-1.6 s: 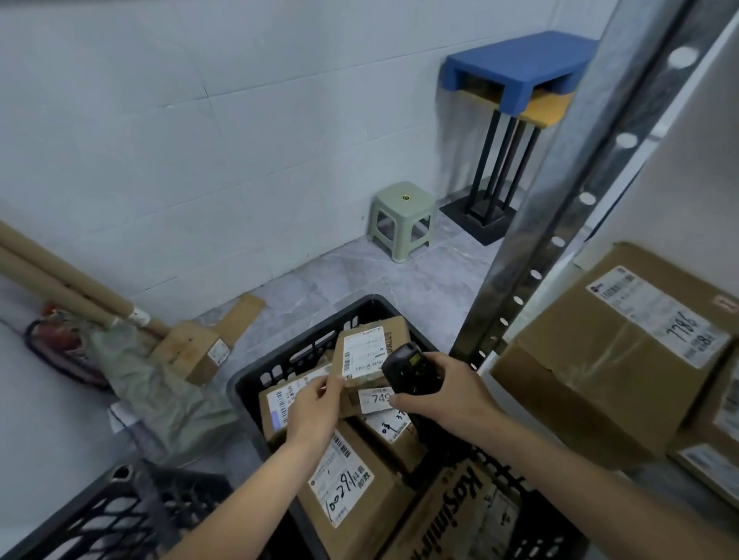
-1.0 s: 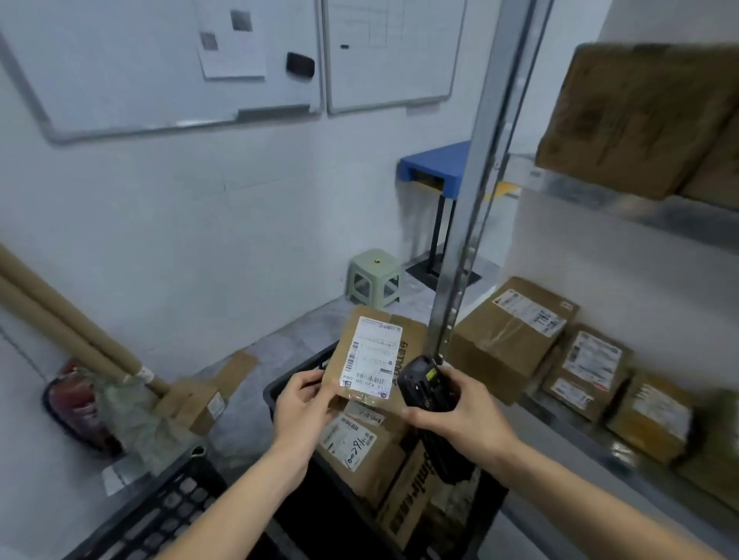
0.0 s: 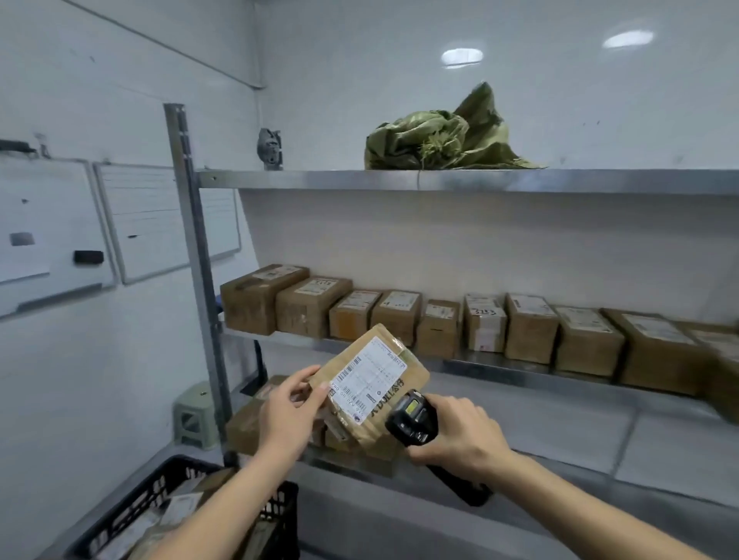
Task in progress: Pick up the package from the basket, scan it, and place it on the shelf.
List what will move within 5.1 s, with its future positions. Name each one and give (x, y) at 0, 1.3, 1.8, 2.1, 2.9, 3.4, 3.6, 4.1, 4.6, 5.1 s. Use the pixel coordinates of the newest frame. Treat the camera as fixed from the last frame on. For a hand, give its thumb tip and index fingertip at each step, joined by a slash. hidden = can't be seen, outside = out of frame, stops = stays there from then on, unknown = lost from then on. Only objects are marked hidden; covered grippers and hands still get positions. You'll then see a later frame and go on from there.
black handheld barcode scanner: (434, 445) (640, 481) (602, 493) (593, 502) (471, 487) (453, 484) (452, 478) (456, 474) (358, 466) (229, 494)
flat cardboard box with black lettering and two labels: (368, 384) (498, 410) (497, 409) (493, 427) (434, 461) (427, 459) stops
left hand: (326, 383)/(324, 369) (484, 394)/(480, 377) (484, 414)/(473, 404) (494, 444)/(473, 434) (424, 469)/(419, 457) (416, 467)/(409, 452) (416, 459)/(408, 450) (409, 452)/(402, 447) (306, 460)/(301, 459) (173, 506)/(164, 507)
right hand: (406, 452)/(422, 425) (608, 488)/(615, 456) (572, 495)/(556, 455) (565, 506)/(553, 468) (452, 495)/(452, 463) (441, 496)/(440, 462) (440, 489)/(440, 457) (443, 485)/(444, 457) (344, 479)/(344, 454) (213, 511)/(222, 492)

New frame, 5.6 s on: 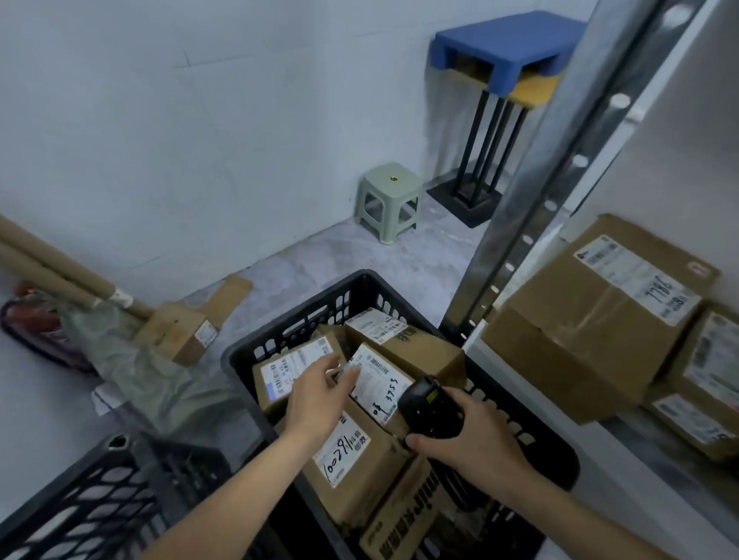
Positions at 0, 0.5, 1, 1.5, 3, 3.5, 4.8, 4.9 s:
black handheld barcode scanner: (442, 433) (436, 433) (447, 444) outside hidden hidden hidden hidden
small box with white label marked 3753: (381, 387) (383, 390) (385, 382) (466, 438) hidden hidden hidden hidden
left hand: (358, 363)/(338, 349) (360, 368)/(349, 354) (356, 362)/(353, 345) (419, 445)/(422, 410) unknown
right hand: (404, 439)/(426, 398) (398, 438)/(416, 407) (411, 434)/(428, 392) outside/(613, 533) unknown

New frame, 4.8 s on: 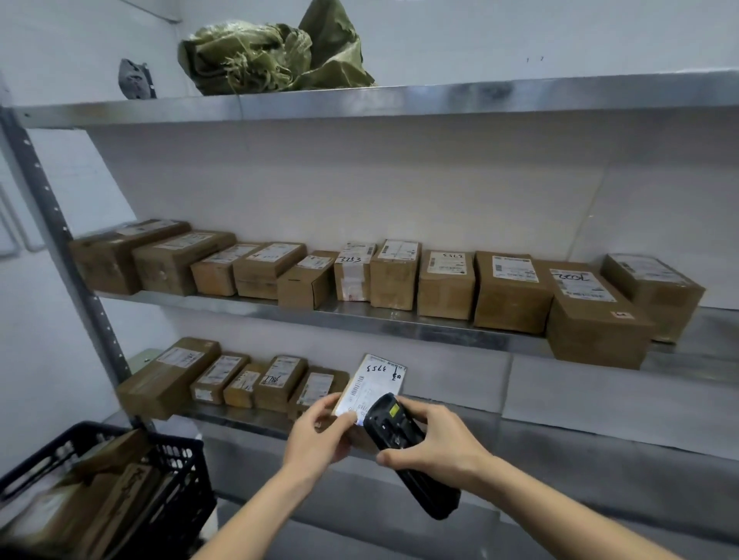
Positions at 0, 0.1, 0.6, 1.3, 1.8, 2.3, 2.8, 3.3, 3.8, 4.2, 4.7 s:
black handheld barcode scanner: (411, 453) (404, 455) (371, 436) (368, 428) (371, 420) (348, 407) (147, 465) (71, 475) (115, 447) (128, 449) (127, 449)
small box with white label marked 3753: (369, 394) (367, 398) (357, 410) (358, 407) (358, 399) (361, 392) stops
left hand: (356, 415)/(347, 397) (358, 415)/(345, 402) (345, 427)/(341, 410) (344, 414)/(346, 405) (347, 408)/(345, 399) (311, 395)/(307, 389) (76, 470)/(79, 469) outside (43, 452)/(37, 456) (70, 433)/(63, 438) (82, 441)/(75, 449)
right hand: (377, 461)/(375, 405) (372, 463)/(373, 403) (353, 447)/(354, 409) (351, 433)/(358, 406) (356, 425)/(361, 396) (331, 413)/(344, 386) (119, 475)/(143, 453) (46, 491)/(70, 465) (90, 457)/(113, 443) (104, 456)/(129, 442) (103, 456)/(126, 443)

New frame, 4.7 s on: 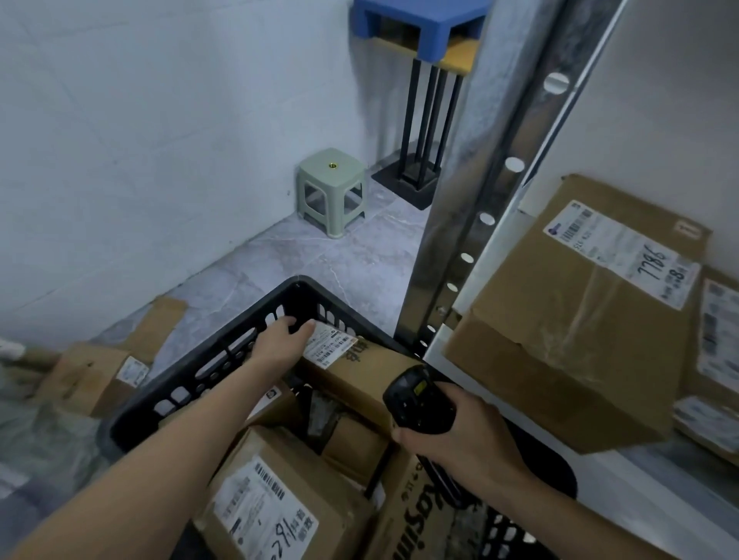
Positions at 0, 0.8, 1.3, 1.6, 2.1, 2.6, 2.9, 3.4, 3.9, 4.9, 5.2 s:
black handheld barcode scanner: (430, 425) (426, 450) outside outside hidden hidden hidden hidden hidden hidden hidden
long narrow cardboard box: (360, 369) (343, 366) (298, 433) outside hidden hidden hidden hidden hidden hidden hidden
left hand: (312, 318)/(294, 317) (279, 326)/(263, 306) (193, 377)/(182, 358) outside/(122, 536) unknown
right hand: (387, 431)/(411, 390) (380, 460)/(397, 417) outside/(406, 526) outside unknown

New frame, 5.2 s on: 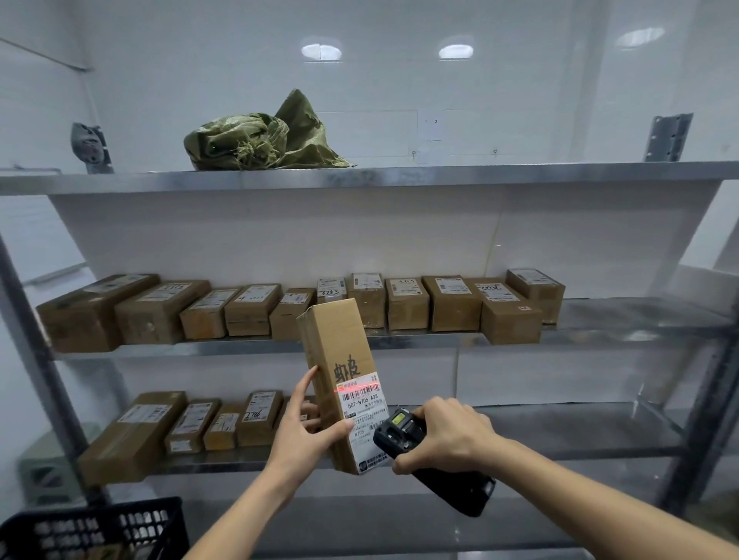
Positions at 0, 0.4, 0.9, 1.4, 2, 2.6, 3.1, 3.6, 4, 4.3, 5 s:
black handheld barcode scanner: (434, 462) (431, 461) (415, 452) (419, 486) (427, 478) (402, 457) (392, 452) (390, 445) (377, 420) (297, 431) (54, 549)
long narrow cardboard box: (345, 384) (344, 385) (356, 398) (365, 443) (381, 441) (374, 427) (367, 427) (365, 423) (361, 438) stops
left hand: (356, 419)/(316, 363) (353, 419)/(315, 364) (350, 418)/(336, 400) (364, 494)/(348, 443) (380, 475)/(363, 439) (372, 451)/(363, 433) (363, 458)/(359, 437) (361, 447)/(357, 427) (327, 422)/(330, 420) (256, 436)/(253, 431) outside
right hand: (394, 465)/(419, 440) (392, 468)/(418, 441) (385, 464)/(379, 417) (392, 500)/(378, 451) (406, 488)/(394, 451) (386, 465)/(384, 439) (377, 461)/(374, 439) (378, 454)/(373, 433) (362, 426)/(364, 402) (279, 439)/(281, 411) outside/(48, 529)

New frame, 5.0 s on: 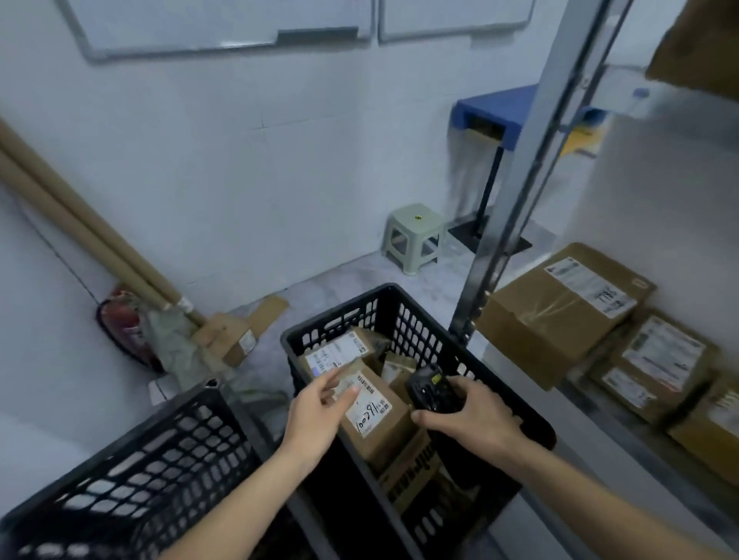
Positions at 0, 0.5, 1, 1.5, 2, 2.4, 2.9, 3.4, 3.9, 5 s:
black handheld barcode scanner: (446, 418) (420, 428) (418, 425) (469, 403) outside hidden hidden hidden hidden hidden
taped cardboard box marked 100291: (367, 410) (367, 408) (369, 401) (399, 370) (593, 435) hidden hidden hidden hidden hidden
left hand: (358, 383)/(343, 364) (362, 361)/(344, 351) (352, 367)/(346, 356) (364, 346)/(366, 324) (487, 393)/(470, 343) unknown
right hand: (408, 412)/(439, 369) (394, 424)/(413, 410) (395, 410)/(416, 400) (440, 374)/(452, 370) outside unknown

